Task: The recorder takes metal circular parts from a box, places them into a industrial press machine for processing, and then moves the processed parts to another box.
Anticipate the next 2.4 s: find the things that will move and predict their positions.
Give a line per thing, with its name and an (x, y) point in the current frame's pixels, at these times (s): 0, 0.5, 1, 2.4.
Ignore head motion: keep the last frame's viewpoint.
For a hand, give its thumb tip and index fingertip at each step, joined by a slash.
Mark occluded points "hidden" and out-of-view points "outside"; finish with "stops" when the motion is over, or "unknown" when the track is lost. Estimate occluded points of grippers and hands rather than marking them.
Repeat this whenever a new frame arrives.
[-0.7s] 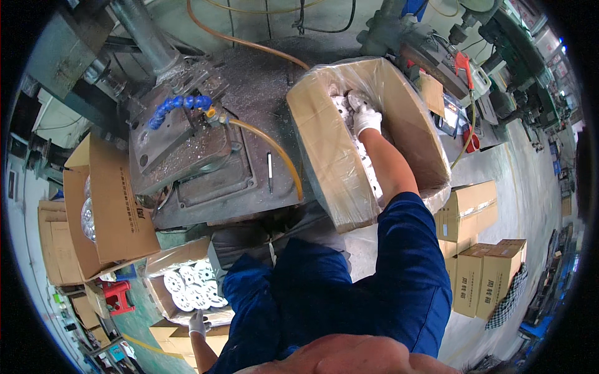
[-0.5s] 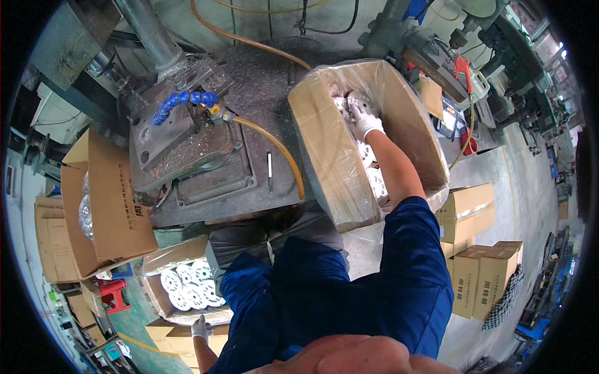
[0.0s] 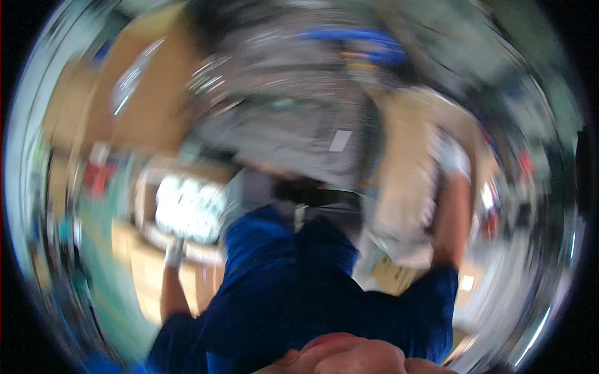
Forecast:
round metal disc part: (171, 190) (171, 190) (178, 192) (254, 89)
left hand: (182, 239)/(185, 240) (166, 213)/(174, 215) (170, 195)/(175, 204) (247, 79)/(226, 66)
right hand: (439, 146)/(439, 142) (349, 234)/(349, 228) (352, 229)/(355, 223) (315, 182)/(305, 173)

